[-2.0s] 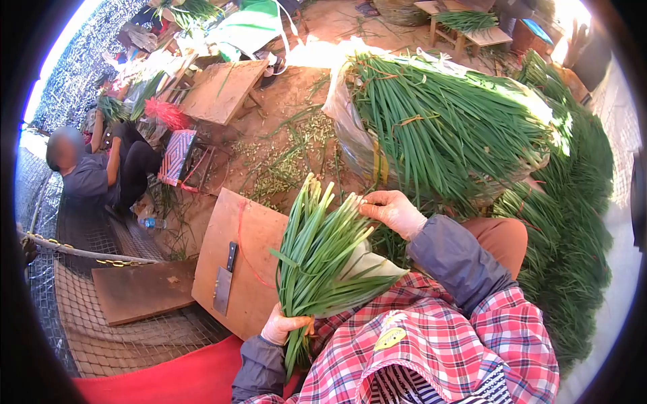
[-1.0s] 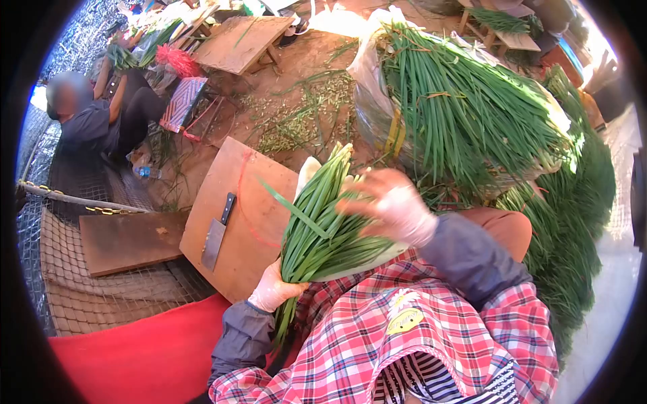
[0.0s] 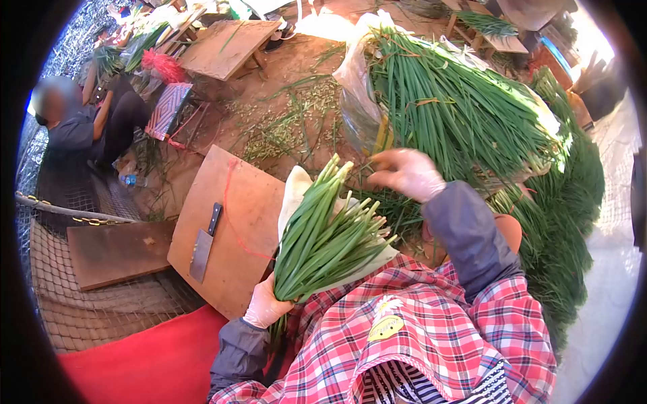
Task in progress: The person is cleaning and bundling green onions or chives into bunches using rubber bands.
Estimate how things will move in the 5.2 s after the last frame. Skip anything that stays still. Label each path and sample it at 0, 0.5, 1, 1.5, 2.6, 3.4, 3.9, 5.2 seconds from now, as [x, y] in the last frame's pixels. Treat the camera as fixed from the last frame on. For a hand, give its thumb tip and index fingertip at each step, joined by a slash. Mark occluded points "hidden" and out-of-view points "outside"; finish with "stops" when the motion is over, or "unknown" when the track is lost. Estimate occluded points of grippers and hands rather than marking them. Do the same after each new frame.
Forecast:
bunch of trimmed green chives: [318, 245] [315, 241] [320, 254] [324, 257] [320, 258] [315, 193] [352, 183] [369, 238]
left hand: [298, 297]/[293, 272] [282, 294]/[270, 263] [277, 294]/[275, 263] [273, 293]/[276, 266] [289, 301]/[288, 277] [311, 268]/[311, 246] [339, 258]/[331, 234] [346, 211]/[342, 174]
right hand: [374, 179]/[379, 162] [416, 141]/[415, 137] [378, 231]/[378, 223] [433, 217]/[438, 209] [420, 159]/[416, 164] [352, 268]/[327, 234] [401, 199]/[344, 178] [369, 256]/[384, 191]

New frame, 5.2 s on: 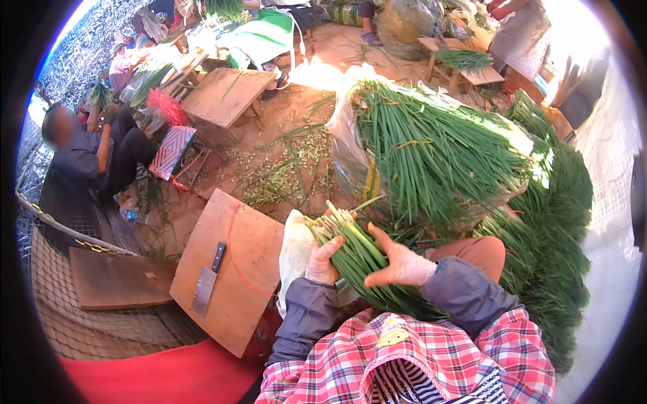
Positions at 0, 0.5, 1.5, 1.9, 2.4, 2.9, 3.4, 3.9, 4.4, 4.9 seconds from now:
bunch of trimmed green chives: [362, 263] [358, 263] [369, 272] [377, 275] [376, 275] [379, 272] [380, 270] [386, 275] stops
left hand: [341, 239]/[337, 211] [354, 255]/[340, 210] [347, 248]/[354, 221] [350, 256]/[365, 224] [350, 243]/[357, 222] [349, 240]/[358, 218] [358, 243]/[365, 223] [365, 242]/[371, 218] [364, 244]/[368, 222] [360, 243]/[363, 217]
right hand: [363, 278]/[373, 223] [365, 263]/[362, 231] [359, 234]/[358, 224] [380, 192]/[376, 198] [383, 217]/[383, 204] [378, 239]/[368, 222] [373, 229]/[365, 203] [367, 238]/[364, 224] [389, 193]/[383, 196] [373, 241]/[377, 237]

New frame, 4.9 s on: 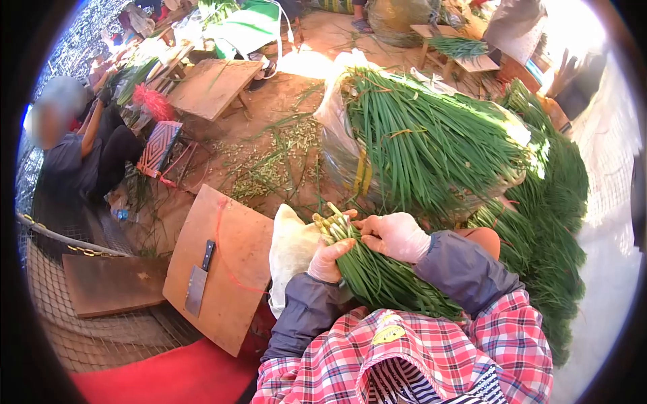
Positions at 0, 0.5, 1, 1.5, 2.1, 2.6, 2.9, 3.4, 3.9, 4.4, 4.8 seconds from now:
bunch of trimmed green chives: [376, 275] [378, 282] [380, 284] [387, 283] [292, 192] [315, 192] [322, 180] [307, 122] [348, 85] [373, 78] [289, 119]
left hand: [351, 242]/[354, 213] [367, 253]/[377, 228] [369, 254]/[378, 225] [369, 244]/[372, 228] [170, 204]/[166, 194] [178, 194]/[181, 181] [185, 171]/[191, 164] [193, 62]/[196, 60] [189, 27]/[196, 26] [213, 16]/[227, 9] [136, 85]/[148, 74]
right hand: [365, 238]/[369, 233] [380, 168]/[385, 164] [345, 158]/[342, 161] [324, 215]/[312, 199] [426, 210]/[425, 215] [432, 195]/[424, 173] [411, 202]/[404, 191] [437, 221]/[442, 219] [391, 233]/[384, 219] [303, 177]/[304, 157] [406, 219]/[406, 219]

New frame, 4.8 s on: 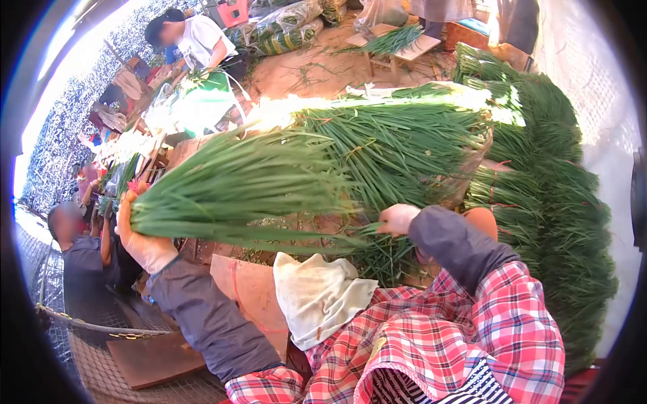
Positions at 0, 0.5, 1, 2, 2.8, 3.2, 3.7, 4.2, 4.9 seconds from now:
bunch of trimmed green chives: [238, 190] [364, 254] [338, 266] [334, 285] [284, 251] [287, 253] [257, 243] [261, 240] [274, 214]
left hand: [124, 204]/[129, 194] [316, 221]/[309, 209] [285, 245]/[277, 235] [280, 267]/[273, 250] [195, 293]/[192, 282] [191, 299]/[187, 285] [189, 265]/[173, 259] [339, 307]/[340, 298] [254, 318]/[235, 312]
right hand: [384, 229]/[386, 228] [360, 215]/[354, 211] [313, 227]/[303, 213] [302, 262]/[300, 254] [402, 223]/[407, 219] [365, 205]/[352, 183] [368, 260]/[361, 272] [303, 253]/[274, 271] [295, 232]/[282, 239]

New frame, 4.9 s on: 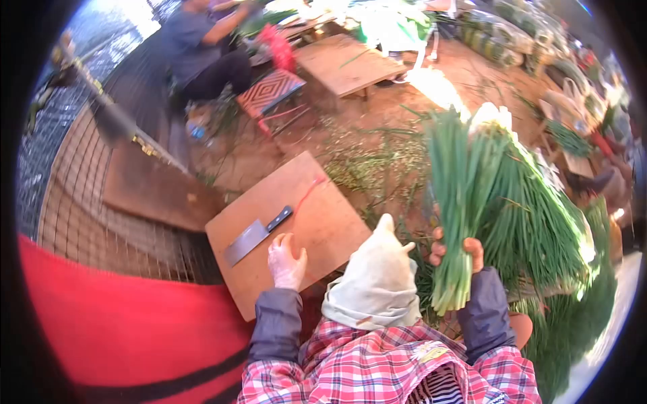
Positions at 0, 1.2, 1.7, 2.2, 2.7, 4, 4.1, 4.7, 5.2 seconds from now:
bunch of trimmed green chives: [458, 207] [373, 148] [342, 153] [278, 240] [283, 236] [278, 230] [281, 231] stops
black-handled cleaver: [257, 235] [239, 224] [246, 216] stops
red tying string: [300, 202] [300, 202] [302, 223] [312, 249] [323, 246] [333, 245] stops
left hand: [306, 254]/[294, 234] [261, 214]/[251, 200] [303, 236]/[297, 237] [313, 246]/[310, 248] [323, 242]/[320, 244] [301, 196]/[292, 181] [309, 192]/[299, 174] [318, 200]/[308, 184] [320, 202]/[311, 187]
right hand: [465, 243]/[437, 231] [374, 181]/[352, 178] [337, 177]/[324, 177] [303, 220]/[281, 210] [311, 221]/[287, 196] [345, 187]/[341, 182] [341, 170]/[341, 164] [346, 166]/[355, 168] [326, 185]/[331, 184]

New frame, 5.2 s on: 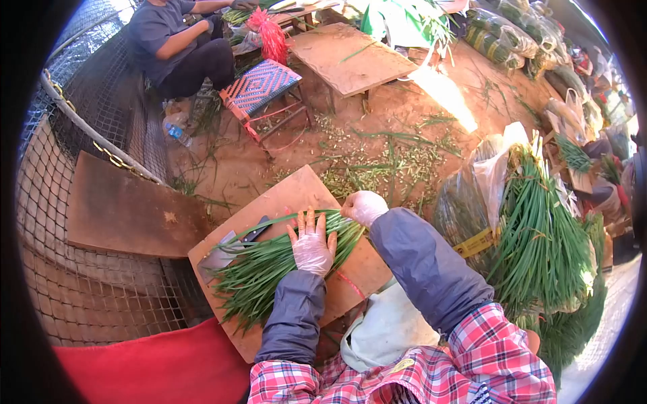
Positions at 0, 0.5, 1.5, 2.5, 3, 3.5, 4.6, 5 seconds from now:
bunch of trimmed green chives: [281, 263] [279, 264] [291, 254] stops
handful of untrimmed chives: hidden hidden hidden [545, 218] [520, 257] [493, 265] [495, 286] [490, 283]
large plastic sack of chives: [516, 222] [516, 222] [516, 222] [516, 222] [516, 222] [506, 241] [497, 241] [498, 238]
left hand: [333, 234]/[322, 215] [329, 233]/[325, 220] [323, 241]/[313, 221] [542, 228]/[529, 211] [513, 227]/[517, 223] [491, 235]/[491, 234] [501, 258]/[502, 259] [497, 261]/[495, 262]
right hand: [341, 214]/[346, 211] [354, 208]/[355, 211] [505, 241]/[520, 213] [542, 236]/[558, 206] [580, 207]/[598, 195] [556, 251]/[569, 244] [555, 266]/[551, 269] [567, 247]/[564, 243]

